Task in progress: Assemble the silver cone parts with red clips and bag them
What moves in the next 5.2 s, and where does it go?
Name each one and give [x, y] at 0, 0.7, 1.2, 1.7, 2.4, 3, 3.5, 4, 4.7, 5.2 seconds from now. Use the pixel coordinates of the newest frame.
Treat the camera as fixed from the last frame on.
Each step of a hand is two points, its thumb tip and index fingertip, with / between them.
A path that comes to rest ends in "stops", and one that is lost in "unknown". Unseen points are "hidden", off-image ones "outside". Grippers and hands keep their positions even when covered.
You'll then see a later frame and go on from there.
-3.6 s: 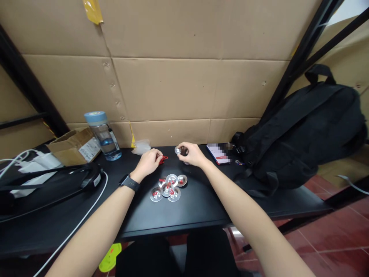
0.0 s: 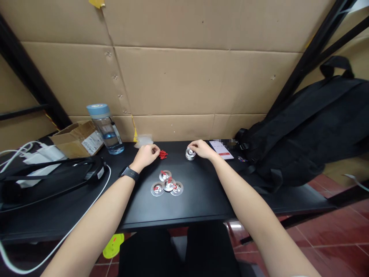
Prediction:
silver cone part: [165, 176] [165, 173] [169, 153] [171, 151] [182, 145] [190, 154] hidden hidden hidden hidden
silver cone part: [168, 185] [168, 185] [168, 185] [168, 185] [168, 185] [168, 185] [168, 185] [172, 153] [174, 153] [190, 152]
left hand: [159, 151]/[160, 153] [167, 171]/[167, 171] [171, 153]/[173, 153] [172, 151]/[172, 151] [159, 152]/[159, 153] [161, 154]/[160, 155] [159, 153]/[160, 151] [171, 157]/[172, 157] [170, 154]/[171, 157] [161, 153]/[162, 153]
right hand: [190, 148]/[187, 150] [186, 150]/[183, 151] [171, 158]/[172, 161] [172, 146]/[168, 154] [181, 151]/[180, 144] [191, 160]/[188, 154] [169, 183]/[171, 182] [174, 152]/[176, 154] [171, 161]/[171, 151] [188, 156]/[190, 152]

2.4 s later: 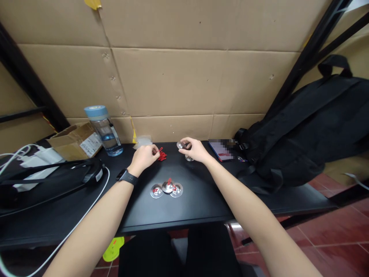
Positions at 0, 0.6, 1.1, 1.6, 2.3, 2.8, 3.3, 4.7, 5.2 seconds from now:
silver cone part: [182, 146] [190, 155] hidden hidden hidden hidden hidden hidden hidden
silver cone part: [168, 187] [168, 187] [168, 187] [172, 154] [173, 154] [189, 153] [189, 155] hidden hidden
silver cone part: [176, 190] [176, 190] [176, 190] [176, 190] [176, 190] [176, 190] [176, 190] [173, 154] [189, 153]
left hand: [159, 153]/[158, 155] [161, 155]/[160, 157] [159, 154]/[160, 152] [170, 158]/[171, 158] [170, 155]/[171, 158] [161, 155]/[161, 154] [156, 153]/[160, 150] [171, 155]/[171, 156] [158, 153]/[158, 154]
right hand: [180, 152]/[180, 145] [190, 161]/[188, 154] [169, 185]/[171, 184] [174, 153]/[175, 156] [170, 162]/[170, 152] [188, 157]/[189, 153] [187, 161]/[184, 152] [171, 162]/[170, 152] [188, 157]/[188, 151]

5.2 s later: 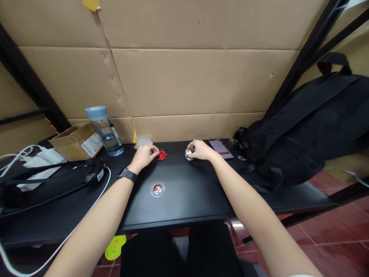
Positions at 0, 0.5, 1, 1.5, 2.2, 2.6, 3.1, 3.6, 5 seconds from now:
silver cone part: [157, 189] [157, 189] [158, 190] [173, 156] [177, 147] [188, 156] [186, 152] hidden hidden
left hand: [159, 153]/[158, 154] [154, 149]/[156, 150] [157, 150]/[158, 151] [166, 155]/[167, 156] [166, 149]/[166, 151] [160, 151]/[160, 153] [150, 155]/[151, 154] [158, 163]/[151, 153] [159, 153]/[159, 151]
right hand: [188, 156]/[188, 150] [180, 162]/[178, 154] [159, 193]/[156, 191] [171, 155]/[173, 156] [174, 153]/[177, 146] [188, 160]/[188, 154] [186, 158]/[185, 151] [184, 157]/[191, 147] [185, 154]/[184, 147]

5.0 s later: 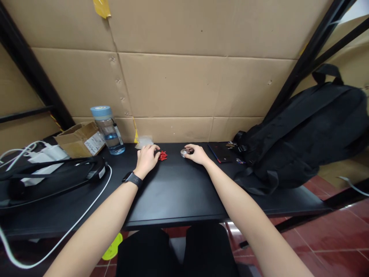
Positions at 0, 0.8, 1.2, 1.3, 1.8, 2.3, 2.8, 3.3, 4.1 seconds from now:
silver cone part: [184, 152] [184, 152] [186, 149] [184, 147] [172, 151] [171, 150] [179, 155] [179, 164] [182, 173]
red clip: hidden hidden hidden [166, 151] [167, 150] [169, 151] hidden hidden [182, 171]
left hand: [160, 153]/[160, 152] [164, 153]/[164, 155] [165, 152]/[165, 154] [165, 151]/[166, 152] [168, 151]/[170, 153] [169, 151]/[170, 153] [161, 153]/[162, 154] [173, 168]/[176, 165] [166, 162]/[165, 162]
right hand: [185, 155]/[184, 148] [186, 155]/[185, 150] [184, 155]/[182, 149] [182, 154]/[181, 147] [171, 158]/[168, 147] [172, 152]/[172, 156] [182, 157]/[182, 161] [181, 160]/[182, 162] [184, 155]/[184, 152]

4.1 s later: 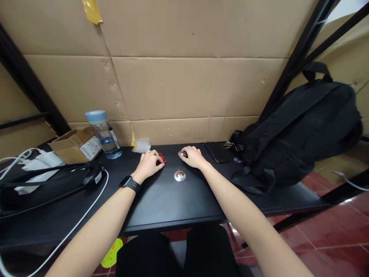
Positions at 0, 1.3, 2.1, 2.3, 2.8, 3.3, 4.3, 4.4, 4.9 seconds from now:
silver cone part: [180, 175] [180, 175] [180, 175] [180, 175] [180, 175] [179, 176] [169, 159] stops
silver cone part: [182, 154] [172, 150] [167, 152] [169, 153] [171, 159] [168, 163] [166, 158] stops
red clip: [163, 161] [167, 153] [165, 152] [167, 153] hidden hidden hidden hidden hidden
left hand: [164, 164]/[163, 164] [166, 154]/[167, 155] [164, 154]/[165, 153] [166, 153]/[166, 154] [173, 162]/[172, 159] [169, 161]/[168, 163] stops
right hand: [182, 157]/[182, 154] [171, 157]/[172, 149] [165, 157]/[168, 152] [170, 150]/[169, 155] [171, 158]/[172, 160] [180, 176]/[178, 173] [168, 156]/[171, 158] [168, 157]/[170, 157] [168, 161]/[165, 153]

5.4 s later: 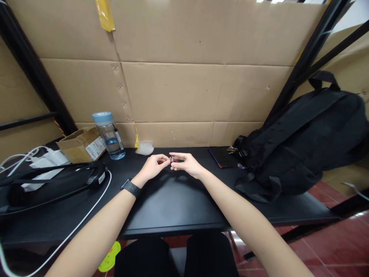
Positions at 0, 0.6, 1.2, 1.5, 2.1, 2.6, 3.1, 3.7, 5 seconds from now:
silver cone part: [173, 161] [177, 159] [179, 158] [178, 159] [183, 150] [187, 150] [194, 173] [184, 178] hidden
silver cone part: [171, 160] [175, 158] [176, 158] [175, 159] [181, 150] [183, 150] hidden hidden hidden
small clear plastic bag: [145, 148] [145, 148] [146, 147] [146, 147] [162, 151] [179, 171] [185, 180] [181, 180] [182, 169]
red clip: hidden [171, 160] [173, 159] [172, 160] [178, 151] [183, 149] hidden hidden hidden
left hand: [171, 161]/[170, 163] [144, 156]/[145, 154] [141, 154]/[145, 154] [144, 155]/[147, 156] [156, 152]/[160, 151] [179, 176]/[180, 171] [182, 189]/[185, 175] [183, 190]/[186, 174] [177, 172]/[174, 174]
right hand: [171, 164]/[169, 154] [174, 163]/[173, 154] [175, 163]/[175, 154] [175, 164]/[174, 155] [179, 155]/[180, 148] [182, 156]/[182, 147] [194, 189]/[194, 178] [188, 189]/[186, 182] [189, 175]/[190, 172]

